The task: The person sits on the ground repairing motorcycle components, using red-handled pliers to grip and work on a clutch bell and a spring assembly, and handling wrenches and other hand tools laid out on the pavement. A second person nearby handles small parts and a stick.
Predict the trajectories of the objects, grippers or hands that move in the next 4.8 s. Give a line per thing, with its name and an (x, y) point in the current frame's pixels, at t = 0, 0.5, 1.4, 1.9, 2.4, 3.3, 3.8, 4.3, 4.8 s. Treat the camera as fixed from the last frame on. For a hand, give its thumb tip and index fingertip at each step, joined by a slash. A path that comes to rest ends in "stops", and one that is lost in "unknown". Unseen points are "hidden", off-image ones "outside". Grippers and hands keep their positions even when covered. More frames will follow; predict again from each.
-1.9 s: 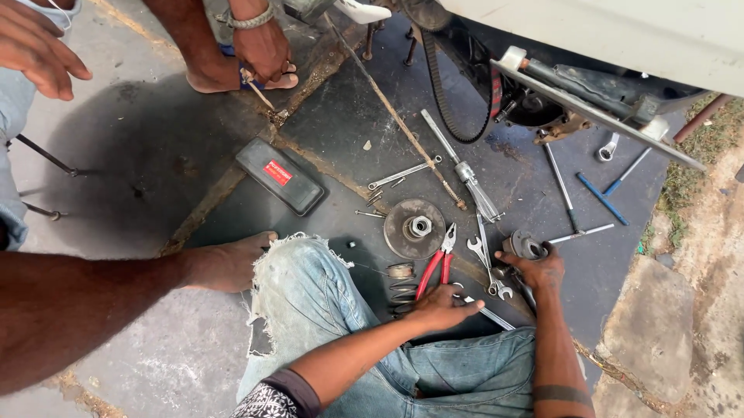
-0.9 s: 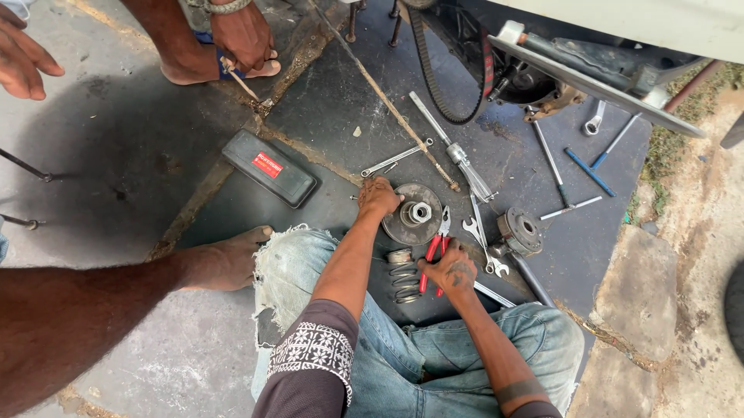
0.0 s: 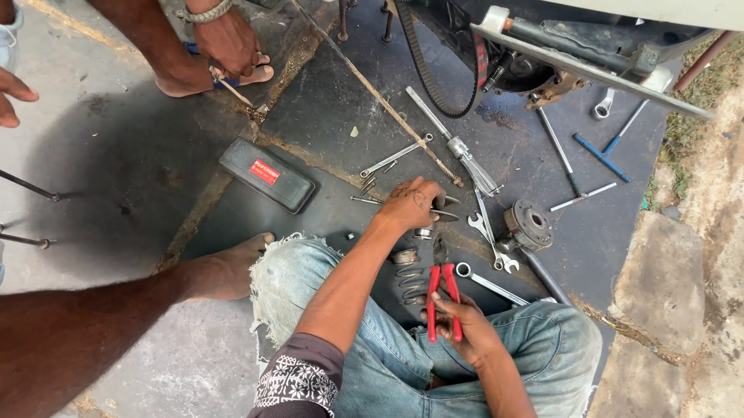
red-handled pliers: (442, 282) (441, 272) (431, 264) (431, 264) (432, 273) (436, 267) (442, 267) (438, 266) (451, 258)
metal pulley disc with hub: (428, 212) (432, 203) (428, 210) (429, 210) (440, 225) (417, 202) (427, 204) (435, 207) (440, 202)
left hand: (435, 220)/(438, 202) (433, 219)/(440, 206) (444, 228)/(441, 210) (449, 228)/(446, 191) (462, 247)/(443, 217) (428, 177)/(401, 176) (428, 185)/(405, 191) (439, 202)/(421, 202) (441, 206)/(418, 197)
right hand: (437, 293)/(432, 293) (443, 293)/(428, 293) (435, 288)/(419, 292) (434, 290)/(419, 291) (429, 319)/(426, 301) (430, 280)/(417, 282) (434, 277)/(422, 272) (440, 272)/(421, 272) (455, 270)/(427, 265)

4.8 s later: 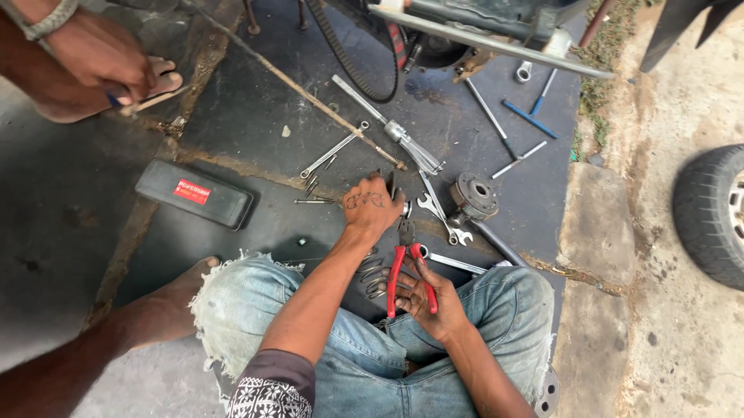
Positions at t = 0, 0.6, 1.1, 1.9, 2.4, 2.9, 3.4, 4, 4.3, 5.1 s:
red-handled pliers: (409, 258) (417, 250) (419, 252) (418, 249) (415, 251) (415, 251) (414, 249) (407, 234) (395, 238) (390, 239)
metal pulley disc with hub: (394, 195) (393, 196) (393, 200) (395, 196) (396, 196) (397, 195) (394, 193) (377, 193) (378, 188) hidden
left hand: (400, 194)/(376, 189) (400, 190)/(376, 192) (399, 194)/(378, 189) (399, 200)/(378, 190) (399, 202)/(377, 189) (405, 196)/(387, 171) (400, 183)/(394, 186) (380, 170)/(360, 164) (383, 166)/(364, 158) (377, 158)/(375, 165)
right hand: (424, 259)/(395, 257) (429, 252)/(404, 248) (435, 251)/(409, 249) (434, 253)/(410, 246) (434, 253)/(412, 245) (434, 249)/(405, 245) (416, 254)/(394, 258) (399, 254)/(383, 253) (390, 257)/(372, 248) (389, 259)/(374, 255)

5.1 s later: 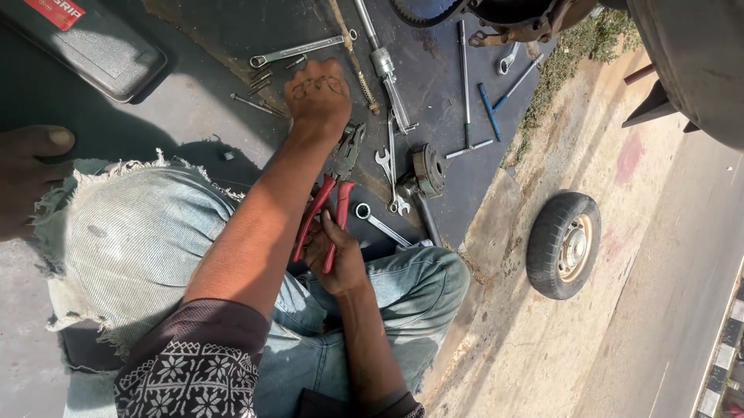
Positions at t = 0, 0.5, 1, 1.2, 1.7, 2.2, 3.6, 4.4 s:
red-handled pliers: (335, 188) (341, 181) (355, 178) (360, 169) (361, 170) (376, 200) (370, 232) (376, 219)
metal pulley disc with hub: hidden hidden hidden hidden (352, 105) (366, 123) (353, 138) (351, 131)
left hand: (342, 81)/(336, 89) (351, 80)/(346, 89) (359, 88)/(353, 96) (359, 93)/(353, 97) (357, 90)/(342, 75) (378, 115)/(368, 92) (362, 145)/(365, 117) (383, 143)/(363, 116)
right hand: (328, 212)/(306, 201) (342, 198)/(313, 177) (353, 192)/(328, 170) (361, 183)/(332, 163) (362, 193)/(338, 189) (383, 227)/(353, 211) (402, 244)/(350, 231) (411, 247)/(355, 209)

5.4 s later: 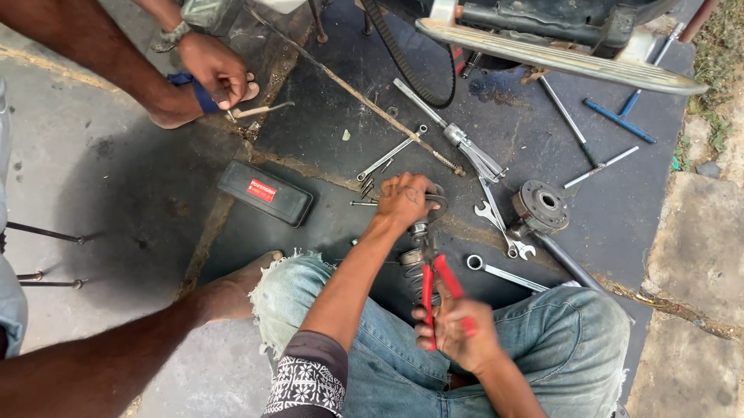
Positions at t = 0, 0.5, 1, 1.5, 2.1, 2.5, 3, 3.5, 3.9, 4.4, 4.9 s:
metal pulley disc with hub: (424, 208) (398, 211) (416, 209) (415, 213) (420, 213) (401, 213) (413, 212) (418, 212) (420, 212) (395, 209) (411, 215)
left hand: (436, 208)/(438, 195) (426, 189)/(427, 191) (430, 208)/(426, 190) (432, 211)/(428, 194) (442, 213)/(435, 197) (448, 199)/(443, 202) (446, 211)/(436, 197) (447, 209)/(435, 196) (447, 209)/(437, 194) (439, 200)/(437, 201) (444, 206)/(432, 195)
right hand: (447, 314)/(426, 277) (422, 321)/(424, 279) (447, 304)/(413, 269) (436, 288)/(406, 293) (459, 309)/(412, 286) (431, 320)/(431, 316) (436, 312)/(416, 296) (448, 303)/(411, 275) (454, 300)/(415, 270) (428, 322)/(421, 292) (422, 323)/(433, 273)

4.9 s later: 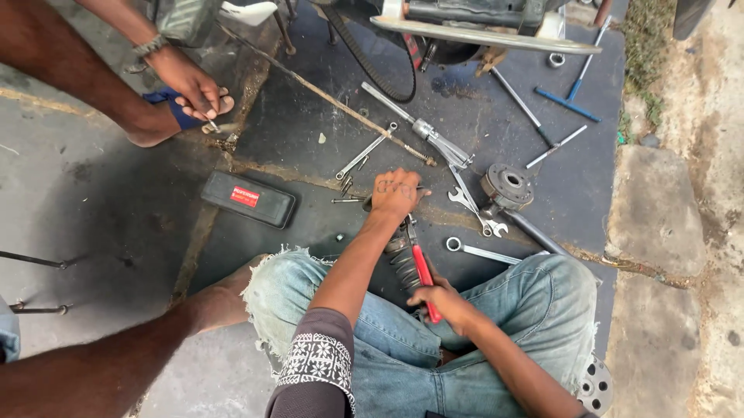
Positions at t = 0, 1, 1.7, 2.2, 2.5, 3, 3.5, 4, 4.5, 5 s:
red-handled pliers: (421, 266) (418, 252) (406, 258) (414, 261) (413, 258) (413, 257) (416, 253) (417, 247) (423, 261) (424, 260)
left hand: (428, 192)/(417, 181) (426, 190)/(414, 177) (425, 186)/(413, 178) (414, 191)/(399, 177) (417, 193)/(404, 180) (418, 191)/(407, 182) (425, 192)/(411, 179) (427, 189)/(413, 179) (433, 197)/(418, 180) (421, 176)/(409, 175)
right hand: (413, 302)/(422, 255) (443, 281)/(407, 256) (401, 292)/(423, 248) (418, 283)/(406, 275) (427, 264)/(402, 262) (421, 272)/(403, 279) (432, 288)/(399, 272) (429, 282)/(402, 270) (419, 299)/(418, 298) (433, 297)/(409, 276)

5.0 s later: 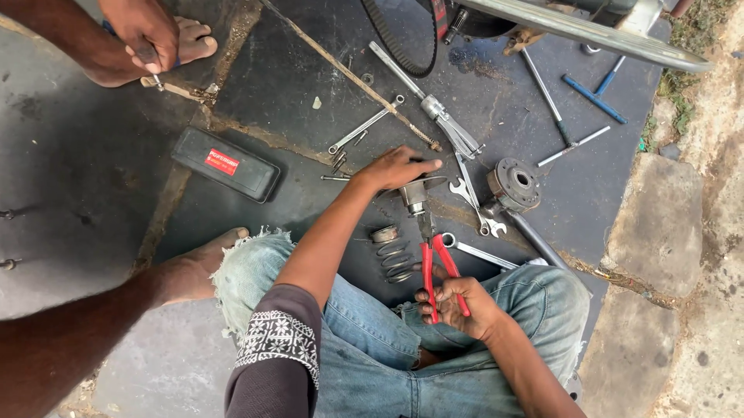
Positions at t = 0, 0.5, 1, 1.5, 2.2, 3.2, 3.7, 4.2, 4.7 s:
red-handled pliers: (434, 255) (420, 253) (413, 258) (414, 264) (413, 254) (436, 223) (421, 241) (411, 242) (423, 245)
metal pulley disc with hub: (412, 187) (403, 191) (399, 179) (385, 184) (385, 186) (390, 164) (366, 184) (383, 184) (389, 186)
left hand: (439, 165)/(423, 160) (433, 169)/(407, 160) (441, 157)/(434, 167) (430, 159)/(428, 153) (424, 186)/(411, 169) (422, 162)/(425, 141) (382, 167)/(369, 147) (387, 155)/(371, 146) (383, 177)/(370, 153)
right hand: (441, 297)/(414, 270) (432, 297)/(403, 274) (408, 287)/(420, 264) (423, 276)/(402, 280) (411, 295)/(402, 265) (443, 270)/(465, 216) (452, 276)/(448, 237) (422, 281)/(431, 229) (495, 183)/(537, 178)

